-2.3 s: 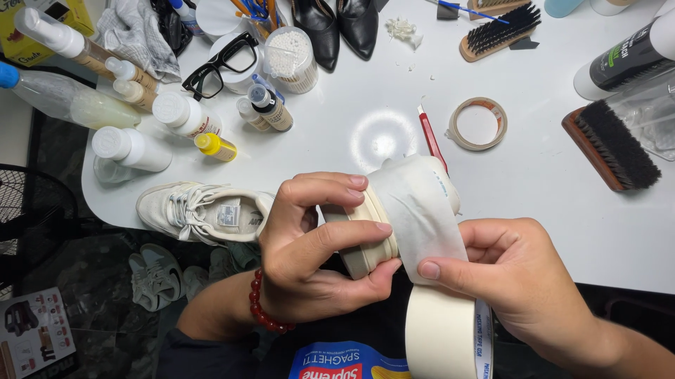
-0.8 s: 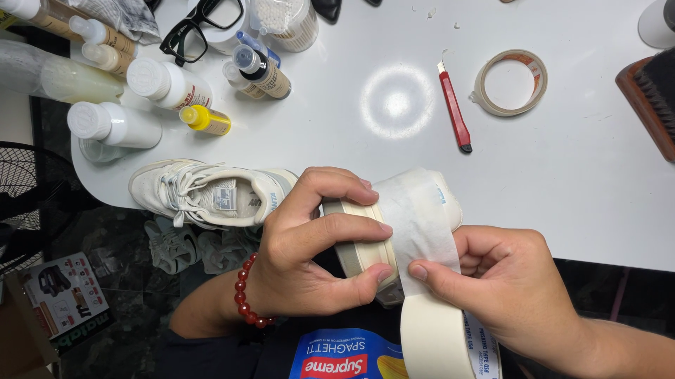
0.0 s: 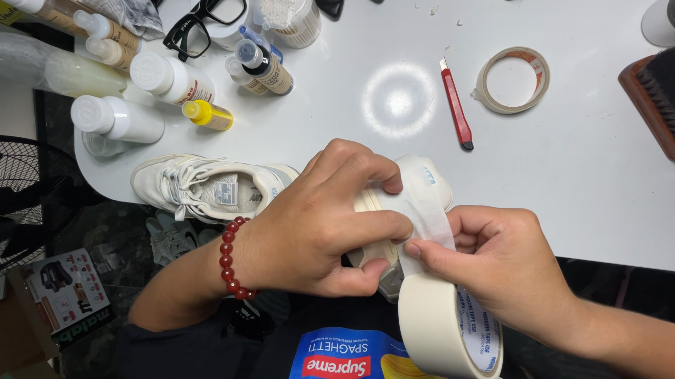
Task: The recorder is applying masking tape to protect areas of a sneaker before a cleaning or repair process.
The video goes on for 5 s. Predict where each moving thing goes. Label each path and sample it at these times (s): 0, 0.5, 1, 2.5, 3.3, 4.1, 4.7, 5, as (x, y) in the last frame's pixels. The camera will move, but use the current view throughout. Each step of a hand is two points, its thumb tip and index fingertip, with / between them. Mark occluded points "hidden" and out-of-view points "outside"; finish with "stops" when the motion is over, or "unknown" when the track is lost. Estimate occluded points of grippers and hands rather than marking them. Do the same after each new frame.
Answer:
white and cream sneaker: (392, 216) (390, 215) (388, 214) (404, 191) (384, 193) (381, 195) stops
wide cream masking tape roll: (450, 328) (450, 309) (447, 304) (442, 266) (437, 268) (432, 263) stops
left hand: (378, 265)/(398, 234) (373, 253)/(387, 208) (374, 248)/(394, 212) (379, 221)/(404, 179) (365, 224)/(385, 170) (359, 223)/(381, 181) (359, 224)/(386, 190) (356, 222)/(373, 192)
right hand: (416, 250)/(416, 247) (414, 233)/(422, 236) (416, 228)/(425, 230) (413, 193)/(421, 190) (408, 199)/(415, 198) (406, 198)/(413, 194) (405, 199)/(420, 198) (436, 183)/(434, 200)

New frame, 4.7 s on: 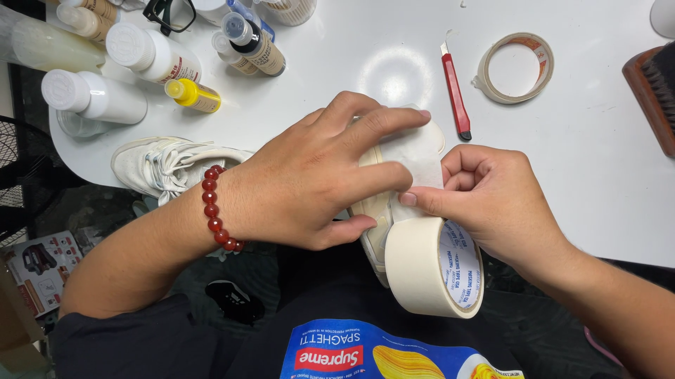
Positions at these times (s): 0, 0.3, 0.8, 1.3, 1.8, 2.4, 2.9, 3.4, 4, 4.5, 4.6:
white and cream sneaker: (386, 197) (386, 194) (381, 194) (386, 193) (389, 197) (383, 203) (363, 200) stops
wide cream masking tape roll: (435, 266) (435, 260) (436, 253) (434, 256) (435, 262) (456, 246) (443, 251) (442, 254) stops
red utility knife: (456, 93) (456, 93) (456, 93) (456, 93) (456, 93) (458, 81) (496, 137) (424, 199) (413, 200) (430, 188) (434, 185)
left hand: (364, 223)/(395, 190) (360, 221)/(381, 191) (359, 221)/(388, 170) (390, 180)/(397, 77) (387, 185)/(408, 81) (375, 194)/(394, 76) (365, 188)/(371, 66) (362, 186)/(372, 70) (366, 199)/(383, 76) stops
right hand: (413, 197)/(428, 196) (447, 181)/(442, 198) (454, 335)/(463, 259) (432, 317)/(443, 297) (453, 303)/(454, 285) (466, 112)/(481, 91) (524, 139)/(521, 112) (453, 188)/(455, 162) (443, 186)/(431, 174) (457, 186)/(454, 166) (460, 188)/(459, 164)

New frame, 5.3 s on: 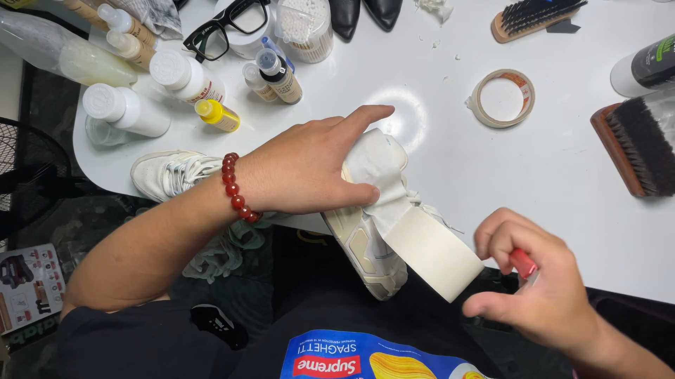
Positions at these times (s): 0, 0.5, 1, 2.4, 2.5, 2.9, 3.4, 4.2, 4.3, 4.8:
white and cream sneaker: (370, 214) (364, 221) (363, 224) (381, 229) (382, 229) (367, 222) (361, 226) (363, 230) (357, 228) (369, 201)
wide cream masking tape roll: (435, 254) (433, 281) (440, 296) (457, 298) (461, 297) (534, 216) (511, 155) (522, 150) stops
red utility knife: (524, 266) (529, 323) (534, 350) (471, 239) (476, 241) (606, 176) (535, 150) (570, 148) (566, 168) (483, 197)
left hand: (375, 203)/(391, 108) (380, 199)/(380, 113) (381, 214)/(388, 119) (387, 232)/(408, 129) (383, 227)/(401, 131) (367, 205)/(373, 109) (341, 218)/(365, 118) (342, 231)/(362, 121) (335, 231)/(350, 115) (364, 218)/(392, 73)
right hand: (469, 294)/(508, 269) (448, 306)/(493, 319) (449, 315)/(500, 330) (424, 255)/(470, 268) (436, 264)/(487, 277) (525, 182)/(560, 212) (514, 139)/(527, 159) (528, 135)/(551, 131) (517, 152)/(536, 167) (466, 200)/(478, 180)

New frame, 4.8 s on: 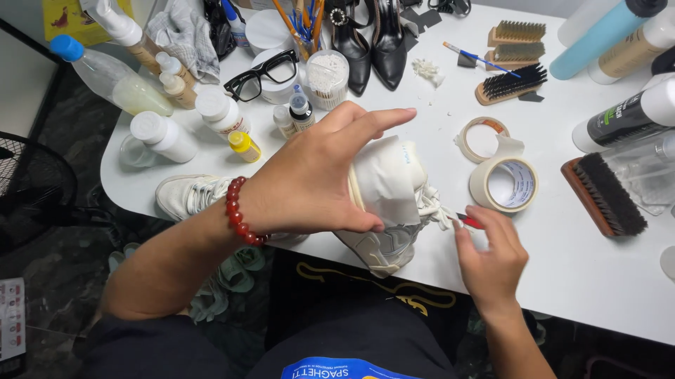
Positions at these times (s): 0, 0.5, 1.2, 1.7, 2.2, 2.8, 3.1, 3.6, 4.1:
white and cream sneaker: (385, 208) (396, 258) (396, 250) (397, 248) (396, 247) (410, 267) (419, 288) (404, 304) (410, 316)
red utility knife: (472, 222) (459, 214) stops
left hand: (378, 226)/(409, 109) (388, 260)/(413, 165) (386, 271)/(371, 184) (397, 291)/(366, 202) (388, 288)/(356, 202) (395, 320)/(363, 228) (406, 356)/(380, 273) (378, 373)/(360, 280) outside/(380, 316)
right hand: (458, 226)/(468, 208) (432, 251)/(438, 201) (447, 251)/(472, 223) (413, 263)/(428, 214) (395, 269)/(438, 212) (417, 288)/(452, 214) (427, 292)/(464, 223) (431, 317)/(423, 284) (443, 347)/(422, 317)

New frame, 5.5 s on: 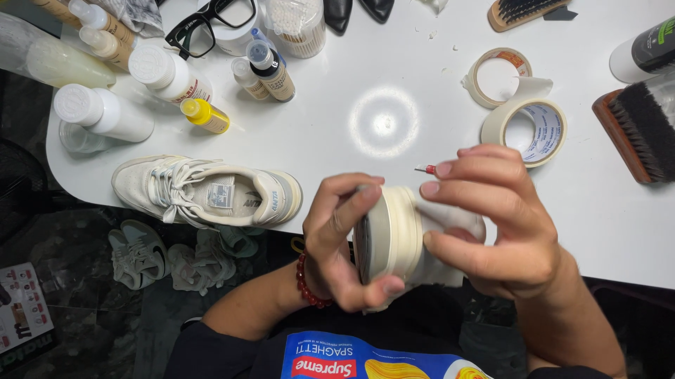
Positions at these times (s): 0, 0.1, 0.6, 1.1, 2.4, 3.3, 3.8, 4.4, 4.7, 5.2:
white and cream sneaker: (409, 242) (406, 226) (392, 209) (388, 212) (384, 220) (383, 218) (382, 219) (384, 222) (386, 223) (381, 218)
left hand: (398, 286)/(375, 192) (393, 257)/(370, 158) (376, 214)/(350, 129) (368, 213)/(341, 129) (373, 228)/(333, 151) (368, 237)/(383, 201) (371, 240)/(382, 204) (371, 240)/(381, 205) (369, 238)/(383, 209) (366, 237)/(387, 210)
right hand: (429, 246)/(426, 239) (428, 217)/(420, 211) (412, 210)/(399, 205) (423, 220)/(447, 187) (414, 227)/(415, 226) (418, 266)/(414, 248) (413, 266)/(416, 255) (406, 250)/(421, 264) (411, 247)/(414, 259) (402, 237)/(393, 238)

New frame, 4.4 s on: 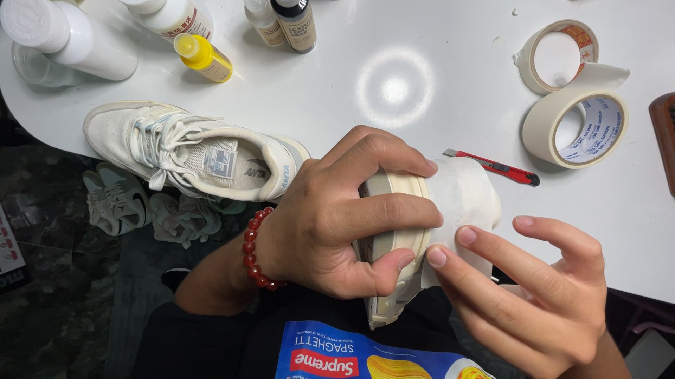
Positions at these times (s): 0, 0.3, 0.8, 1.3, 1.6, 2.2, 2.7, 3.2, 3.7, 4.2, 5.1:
white and cream sneaker: (422, 232) (423, 233) (418, 226) (418, 225) (417, 224) (419, 223) (418, 223) (414, 222) (412, 220) (407, 216) (407, 215)
left hand: (407, 255)/(431, 220) (404, 251)/(432, 225) (399, 248)/(436, 225) (397, 238)/(431, 206) (390, 249)/(422, 221) (398, 247)/(425, 208) (399, 249)/(425, 221) (397, 250)/(431, 221) (390, 236)/(433, 197) (381, 236)/(415, 212) (396, 235)/(420, 204)
right hand: (438, 264)/(455, 283) (444, 260)/(447, 276) (434, 247)/(426, 250) (438, 248)/(429, 242) (435, 252)/(426, 246) (435, 255)/(429, 253) (429, 254)/(432, 249) (429, 252)/(430, 253) (424, 238)/(425, 234) (420, 231)/(422, 231) (411, 246)/(408, 236)

